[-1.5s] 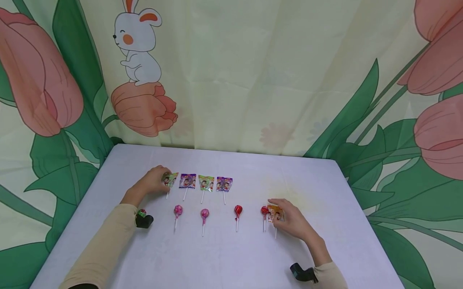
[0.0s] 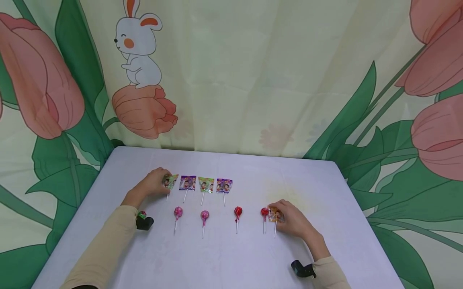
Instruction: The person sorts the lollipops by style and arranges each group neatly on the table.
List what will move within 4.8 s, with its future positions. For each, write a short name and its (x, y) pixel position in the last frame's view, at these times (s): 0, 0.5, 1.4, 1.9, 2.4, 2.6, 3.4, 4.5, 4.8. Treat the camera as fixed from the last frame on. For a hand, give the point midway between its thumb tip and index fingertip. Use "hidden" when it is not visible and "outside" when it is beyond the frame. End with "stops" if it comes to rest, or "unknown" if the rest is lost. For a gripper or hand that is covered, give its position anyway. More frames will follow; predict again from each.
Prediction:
orange packet lollipop: (276, 217) (276, 210) (266, 197) (259, 193) (252, 189) (251, 188) (241, 189) stops
left hand: (172, 185) (172, 185) (172, 185) (172, 185) (173, 185) (173, 185) (173, 185) (168, 183) (162, 185)
right hand: (276, 216) (277, 209) (265, 198) (258, 194) (252, 190) (250, 189) (242, 190) (237, 189) (229, 193)

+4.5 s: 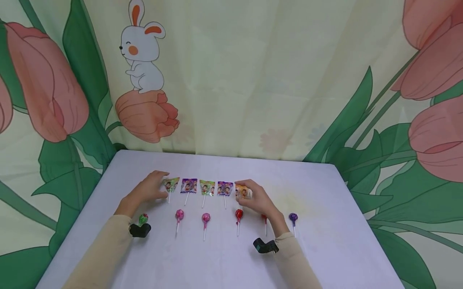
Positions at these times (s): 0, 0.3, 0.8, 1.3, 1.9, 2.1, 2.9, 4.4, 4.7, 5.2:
green round lollipop: (143, 218) (143, 218) (143, 218) (143, 218) (143, 218) (143, 219) (143, 219) (164, 212) stops
left hand: (170, 186) (163, 188) (154, 203) (146, 214) (144, 219) (145, 220) (145, 222) (166, 214) stops
right hand: (238, 192) (230, 196) (217, 205) (199, 213) (182, 216) (180, 215) stops

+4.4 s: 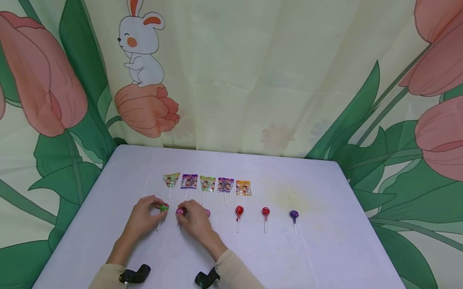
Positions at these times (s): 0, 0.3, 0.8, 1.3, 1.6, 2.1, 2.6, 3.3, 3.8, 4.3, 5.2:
pink round lollipop: (208, 213) (208, 213) (208, 213) (208, 213) (208, 213) (208, 213) (208, 213) (205, 213) (205, 214) (204, 213) (193, 209)
right hand: (179, 213) (179, 212) (178, 209) (178, 210) (179, 209) (186, 209) (197, 211) (204, 214) (205, 214) (203, 214) (191, 210)

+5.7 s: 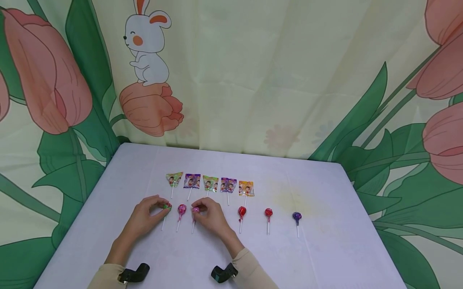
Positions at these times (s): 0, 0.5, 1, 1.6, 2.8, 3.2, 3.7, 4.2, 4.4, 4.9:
red round lollipop: (242, 212) (242, 212) (242, 212) hidden (242, 210) (242, 210) (242, 210) (242, 209) (237, 212) (223, 212)
right hand: (194, 211) (195, 211) (206, 212) (218, 211) (239, 209) (241, 211) (242, 212) (241, 211) (241, 210) (237, 210)

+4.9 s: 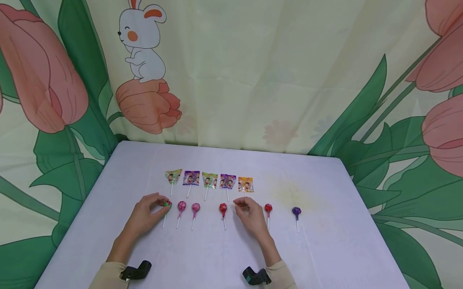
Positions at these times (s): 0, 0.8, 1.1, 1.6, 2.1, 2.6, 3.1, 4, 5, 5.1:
red round lollipop: (223, 208) (223, 207) (220, 207) (211, 207) stops
right hand: (237, 206) (222, 208) (220, 208) (210, 208) (211, 207) (223, 208) (236, 207) (254, 206) (270, 207) (270, 207)

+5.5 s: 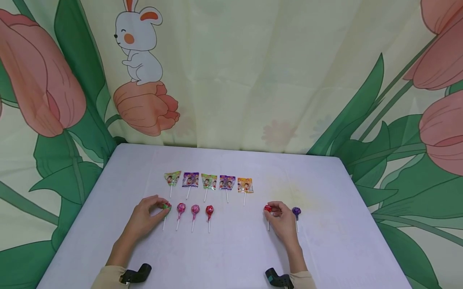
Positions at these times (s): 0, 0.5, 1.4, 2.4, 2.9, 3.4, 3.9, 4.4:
red round lollipop: (268, 209) (266, 209) (251, 208) (229, 209) (223, 209) stops
right hand: (269, 209) (267, 209) (251, 209) (229, 210) (224, 210) (222, 210) (227, 212) (237, 213)

